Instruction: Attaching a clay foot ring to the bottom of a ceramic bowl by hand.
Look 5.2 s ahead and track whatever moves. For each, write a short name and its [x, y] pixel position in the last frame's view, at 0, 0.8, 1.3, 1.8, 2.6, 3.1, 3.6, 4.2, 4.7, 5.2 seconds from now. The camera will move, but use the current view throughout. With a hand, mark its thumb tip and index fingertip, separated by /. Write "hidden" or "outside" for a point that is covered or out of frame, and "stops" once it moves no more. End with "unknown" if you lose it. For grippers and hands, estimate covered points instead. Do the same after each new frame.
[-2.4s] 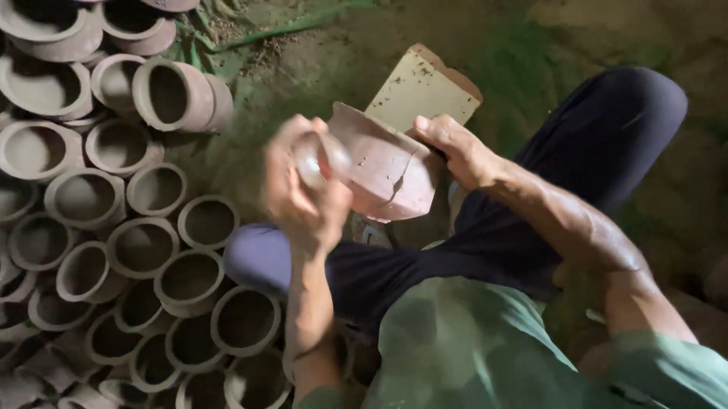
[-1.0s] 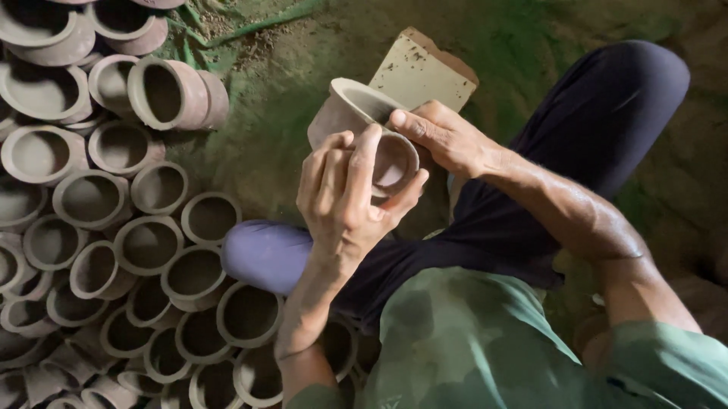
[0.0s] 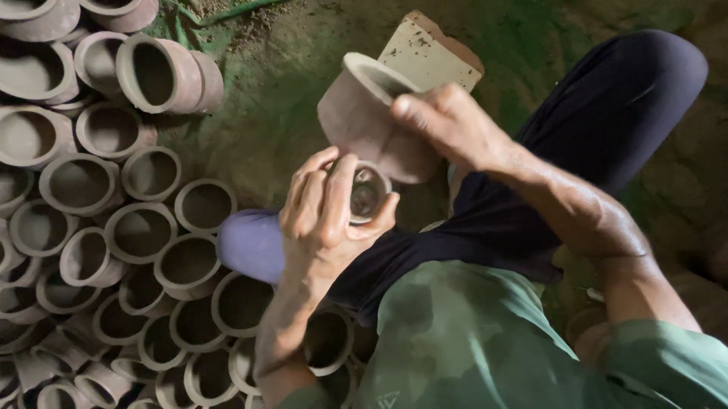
pinkish clay bowl: [379, 117] [387, 99] [393, 98] [392, 91] [393, 87] [395, 85] [395, 86] [380, 138] [380, 146] [378, 129]
small metal ring tool: [359, 191] [396, 164] [376, 174] [400, 160] [395, 149] [397, 150] [395, 172] [319, 80] [289, 99] [366, 191]
left hand: [389, 185]/[350, 154] [431, 168]/[377, 120] [407, 173]/[360, 132] [437, 168]/[386, 113] [428, 152]/[382, 105] [430, 157]/[387, 110] [426, 168]/[390, 129] [289, 87]/[341, 73] [274, 112]/[301, 83] [399, 192]/[356, 148]
right hand: [403, 105]/[425, 143] [445, 43]/[411, 79] [453, 38]/[414, 66] [453, 33]/[413, 67] [458, 30]/[415, 62] [463, 27]/[417, 63] [464, 19]/[412, 48] [418, 169]/[437, 162] [435, 119]/[420, 157] [428, 108]/[418, 146]

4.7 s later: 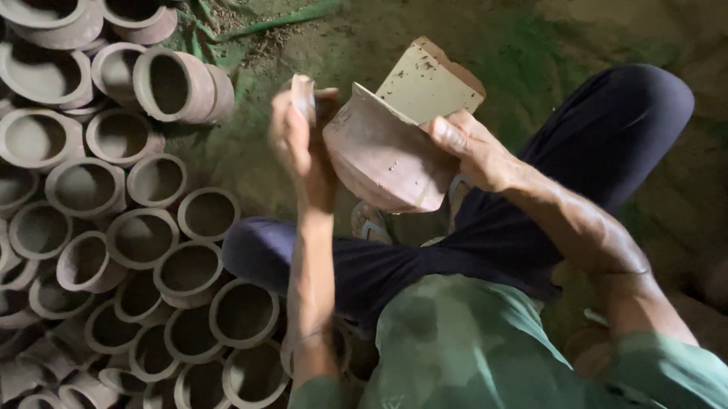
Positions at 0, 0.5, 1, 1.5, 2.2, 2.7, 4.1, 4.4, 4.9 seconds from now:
pinkish clay bowl: [389, 151] [387, 135] [385, 124] [391, 123] [402, 126] [417, 138] [381, 165] [400, 185] [395, 194]
small metal ring tool: [304, 102] [377, 193] [420, 176] [412, 177] [386, 192] [382, 151] [308, 110] [374, 161] [356, 169]
left hand: [290, 113]/[315, 88] [408, 195]/[369, 151] [446, 177]/[414, 136] [440, 178]/[409, 136] [422, 195]/[377, 149] [414, 179]/[374, 109] [279, 126]/[311, 77] [393, 198]/[377, 114] [366, 208]/[359, 130]
right hand: [444, 127]/[427, 164] [437, 116]/[424, 153] [433, 110]/[426, 154] [441, 92]/[424, 138] [465, 65]/[424, 80] [460, 73]/[418, 89] [427, 173]/[411, 176] [424, 196]/[444, 193] [419, 207]/[436, 200]

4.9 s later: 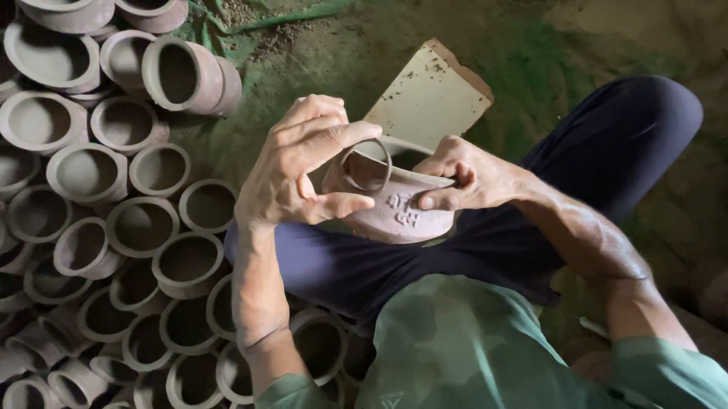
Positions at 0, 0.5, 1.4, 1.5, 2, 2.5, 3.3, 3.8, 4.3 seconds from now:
pinkish clay bowl: [398, 193] [398, 186] [394, 183] [393, 180] [380, 171] [390, 135] [412, 136] [414, 131] [419, 129]
small metal ring tool: [365, 166] [341, 178] [321, 108] [328, 102] [312, 97] [411, 189] [307, 128] [367, 176] [387, 178]
left hand: [374, 206]/[371, 127] [365, 219]/[349, 119] [281, 114]/[337, 90] [290, 109]/[342, 86] [281, 103]/[316, 76] [439, 201]/[405, 153] [277, 138]/[321, 112] [386, 196]/[341, 134] [420, 190]/[363, 139]
right hand: [422, 208]/[438, 202] [438, 210]/[466, 197] [454, 210]/[474, 192] [442, 210]/[464, 196] [410, 198]/[430, 195] [443, 125]/[417, 159] [478, 76]/[425, 85] [490, 110]/[441, 94] [497, 118]/[452, 93]

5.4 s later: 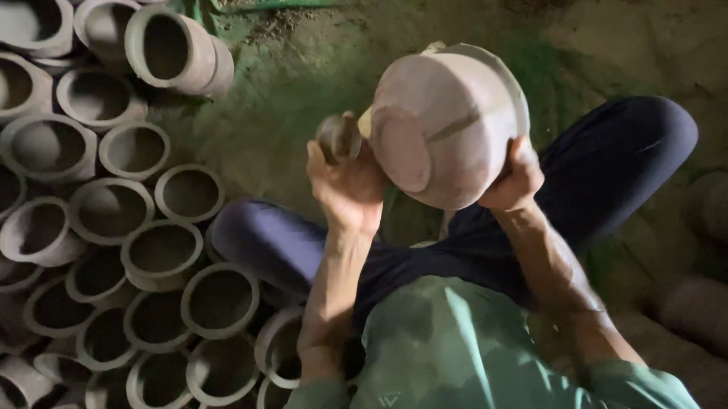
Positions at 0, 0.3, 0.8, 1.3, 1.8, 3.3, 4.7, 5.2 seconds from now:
pinkish clay bowl: [448, 127] [434, 148] [432, 134] [439, 136] [448, 141] [430, 143] [444, 160] [428, 157]
small metal ring tool: [339, 137] [338, 114] [421, 210] [419, 207] [404, 193] [332, 152] [345, 128] [354, 103]
left hand: [307, 151]/[336, 124] [306, 125]/[339, 91] [446, 237]/[404, 178] [452, 227]/[401, 173] [433, 213]/[385, 155] [360, 160]/[316, 126] [332, 128]/[343, 108] [323, 110]/[355, 74]
right hand: [521, 144]/[474, 96] [504, 121]/[456, 115] [515, 102]/[462, 92] [520, 130]/[473, 111] [511, 158]/[483, 130] [506, 108]/[457, 103] [511, 177]/[472, 134] [490, 156]/[454, 146]

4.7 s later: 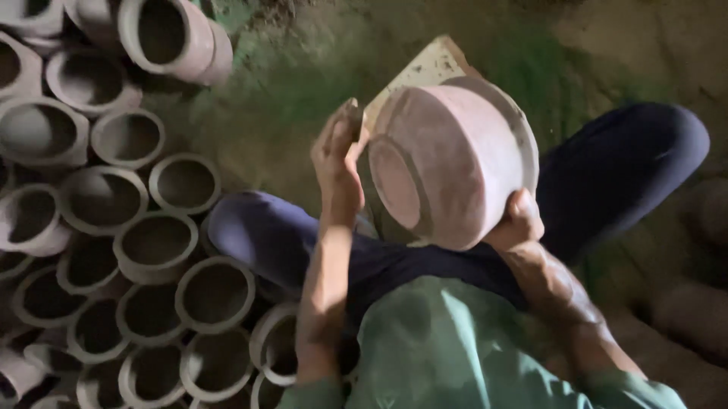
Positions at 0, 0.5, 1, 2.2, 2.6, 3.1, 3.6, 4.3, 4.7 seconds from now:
pinkish clay bowl: [450, 164] [435, 160] [435, 141] [452, 152] [446, 153] [439, 162] [438, 144] [450, 149] [455, 148]
small metal ring tool: [350, 123] [364, 99] [397, 218] [388, 152] [341, 113] [364, 94] [410, 228] [398, 164] [344, 116]
left hand: [338, 123]/[350, 101] [333, 106]/[366, 69] [427, 245]/[384, 192] [407, 170]/[371, 116] [310, 122]/[348, 91] [347, 103]/[373, 83] [440, 249]/[400, 206] [421, 187]/[390, 136] [335, 121]/[340, 93]
right hand: [519, 187]/[481, 139] [498, 163]/[461, 149] [521, 110]/[471, 102] [498, 194]/[491, 219] [505, 171]/[483, 169] [512, 153]/[467, 130] [526, 124]/[474, 100] [509, 194]/[488, 193] [543, 139]/[490, 108]

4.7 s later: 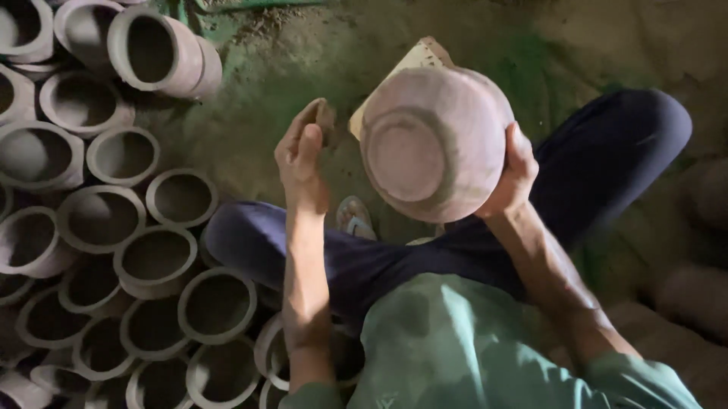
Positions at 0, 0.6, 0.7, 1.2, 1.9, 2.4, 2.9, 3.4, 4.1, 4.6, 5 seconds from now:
pinkish clay bowl: [435, 143] [431, 138] [431, 132] [437, 130] [433, 152] [426, 163] [416, 129] [397, 128] [461, 229] [448, 225] [430, 195]
small metal ring tool: [322, 123] [407, 207] [424, 206] [370, 215] [312, 106] [305, 145] [320, 128] [310, 122] [431, 220] [407, 207] [386, 140]
left hand: [312, 127]/[317, 101] [440, 239]/[392, 168] [457, 231]/[411, 171] [398, 243]/[359, 178] [309, 106]/[309, 76] [258, 149]/[332, 122] [264, 134]/[330, 100] [255, 125]/[317, 95] [427, 246]/[439, 221] [395, 214]/[418, 200] [362, 150]/[401, 121]
right hand: [518, 127]/[465, 101] [520, 113]/[467, 96] [521, 113]/[467, 93] [528, 113]/[474, 90] [518, 136]/[462, 103] [488, 92]/[449, 86] [515, 104]/[465, 66] [427, 228]/[416, 183] [457, 182]/[432, 173] [443, 196]/[430, 194] [443, 148]/[433, 168]

